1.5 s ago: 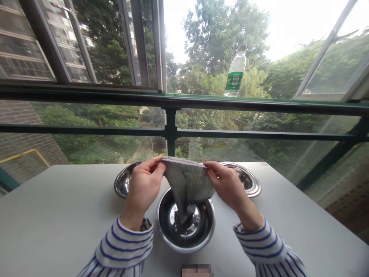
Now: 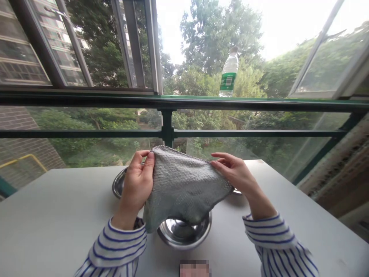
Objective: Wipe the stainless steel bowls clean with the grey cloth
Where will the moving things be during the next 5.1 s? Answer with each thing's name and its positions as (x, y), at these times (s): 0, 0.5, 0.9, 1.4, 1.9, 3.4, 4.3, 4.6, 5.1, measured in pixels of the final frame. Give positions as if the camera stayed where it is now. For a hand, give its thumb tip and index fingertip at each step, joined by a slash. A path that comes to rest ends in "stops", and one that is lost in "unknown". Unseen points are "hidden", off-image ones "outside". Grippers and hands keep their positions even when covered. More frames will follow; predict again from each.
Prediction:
grey cloth: (183, 185) (177, 186) (183, 186) (181, 185) (179, 178) (190, 193) (191, 183) (214, 179) (210, 193)
left hand: (155, 155)/(154, 158) (146, 151)/(145, 155) (157, 160)/(151, 151) (155, 167)/(154, 164) (145, 155)/(142, 156) (185, 196)/(187, 172) (172, 168)/(171, 166) (162, 184)/(160, 183) (171, 207)/(172, 204)
right hand: (212, 163)/(209, 157) (217, 173)/(217, 172) (218, 157)/(219, 151) (215, 172)/(210, 164) (219, 160)/(216, 167) (197, 180)/(189, 166) (199, 177)/(194, 174) (220, 174)/(214, 173) (216, 203)/(208, 184)

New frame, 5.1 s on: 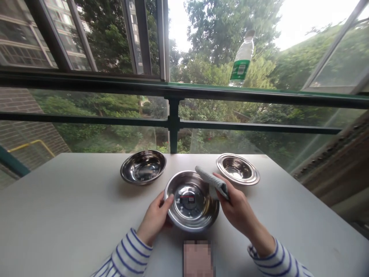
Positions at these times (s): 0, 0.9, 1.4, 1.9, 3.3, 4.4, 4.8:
grey cloth: (213, 182) (181, 205) (183, 198) (185, 203) (196, 203) (186, 205) (178, 201)
steel bowl with sticker inside: (191, 201) (185, 192) (186, 190) (186, 193) stops
left hand: (175, 193)/(176, 191) (164, 190)/(171, 181) (164, 189)/(171, 180) (163, 187)/(171, 180) (160, 186)/(169, 181) (158, 185)/(165, 182) (157, 184)/(166, 182)
right hand: (218, 191)/(212, 174) (176, 244)/(169, 207) (179, 224)/(170, 205) (181, 233)/(173, 210) (191, 234)/(181, 214) (183, 235)/(175, 212) (173, 236)/(167, 210)

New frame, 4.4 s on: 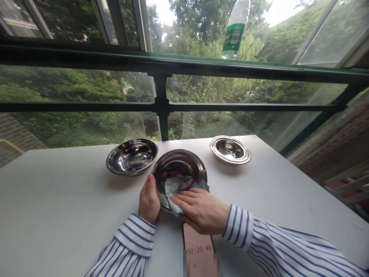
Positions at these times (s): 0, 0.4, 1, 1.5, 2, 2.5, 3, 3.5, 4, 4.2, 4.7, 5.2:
grey cloth: (182, 190) (173, 187) (176, 188) (172, 187) (164, 182) (169, 161) (169, 187) (180, 188) (184, 186) (182, 190) (182, 191) (187, 165)
right hand: (182, 218)/(171, 198) (172, 220)/(163, 197) (174, 218)/(166, 197) (167, 218)/(158, 195) (164, 203)/(148, 188) (165, 171)/(167, 158) (170, 210)/(154, 199) (175, 209)/(164, 194) (181, 214)/(172, 204) (176, 216)/(168, 205) (182, 213)/(173, 211) (188, 185)/(182, 177)

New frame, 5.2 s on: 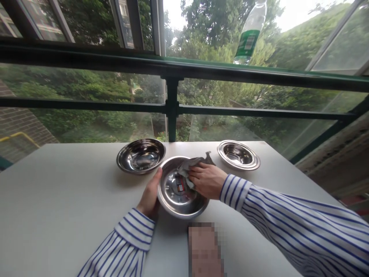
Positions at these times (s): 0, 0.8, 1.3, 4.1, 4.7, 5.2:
grey cloth: (193, 167) (169, 191) (169, 175) (189, 210) (185, 204) (169, 192)
steel bowl with sticker inside: (183, 188) (184, 184) (190, 197) hidden (184, 184) (190, 185)
right hand: (193, 188)/(187, 179) (175, 222)/(163, 197) (165, 196)/(159, 177) (201, 219)/(191, 205) (193, 218)/(181, 206) (173, 204)/(167, 196)

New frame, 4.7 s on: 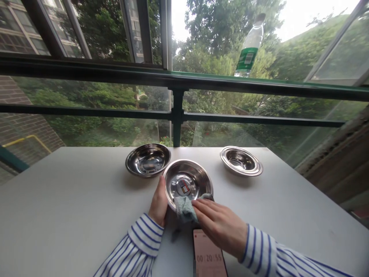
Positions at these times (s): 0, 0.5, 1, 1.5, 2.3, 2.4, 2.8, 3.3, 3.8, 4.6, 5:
grey cloth: (189, 208) (174, 195) (173, 187) (177, 209) (196, 195) (199, 193) (224, 198) (218, 209) (225, 213) stops
steel bowl with sticker inside: (187, 188) (194, 189) (194, 188) (198, 199) (188, 189) (184, 186) (172, 175) (178, 179) (180, 182) (189, 176) (196, 169)
left hand: (164, 175)/(176, 172) (167, 177)/(190, 181) (166, 177)/(186, 176) (171, 176)/(180, 170) (163, 173)/(170, 170) (159, 172)/(166, 169) (143, 169)/(152, 165) (151, 171)/(161, 166) (155, 173)/(163, 167) (160, 165)/(167, 159) (172, 162)/(178, 160)
right hand: (196, 222)/(184, 209) (177, 207)/(171, 199) (176, 194)/(169, 187) (183, 217)/(175, 206) (200, 190)/(195, 188) (205, 189)/(196, 187) (229, 189)/(220, 185) (225, 209)/(216, 198) (229, 207)/(221, 190) (216, 176)/(210, 177) (218, 162)/(217, 166)

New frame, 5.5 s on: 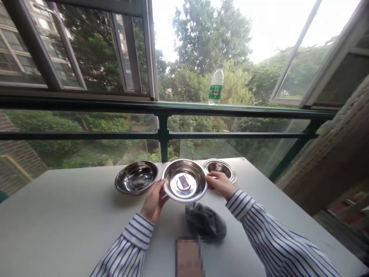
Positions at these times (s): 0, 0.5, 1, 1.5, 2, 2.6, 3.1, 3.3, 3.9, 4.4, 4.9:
wide-rimmed steel bowl: (220, 171) (220, 171) (220, 171) (220, 171) (220, 171) (220, 171) (220, 171) (220, 171) (220, 171) (221, 170) (206, 160)
left hand: (167, 180)/(169, 182) (174, 186)/(174, 185) (170, 185)/(172, 183) (165, 187)/(168, 188) (170, 187)/(171, 184) (173, 186)/(174, 182) (170, 183)/(170, 182) (170, 177)/(168, 173) (204, 169)/(202, 165) (205, 165)/(203, 163) (184, 156)/(188, 157)

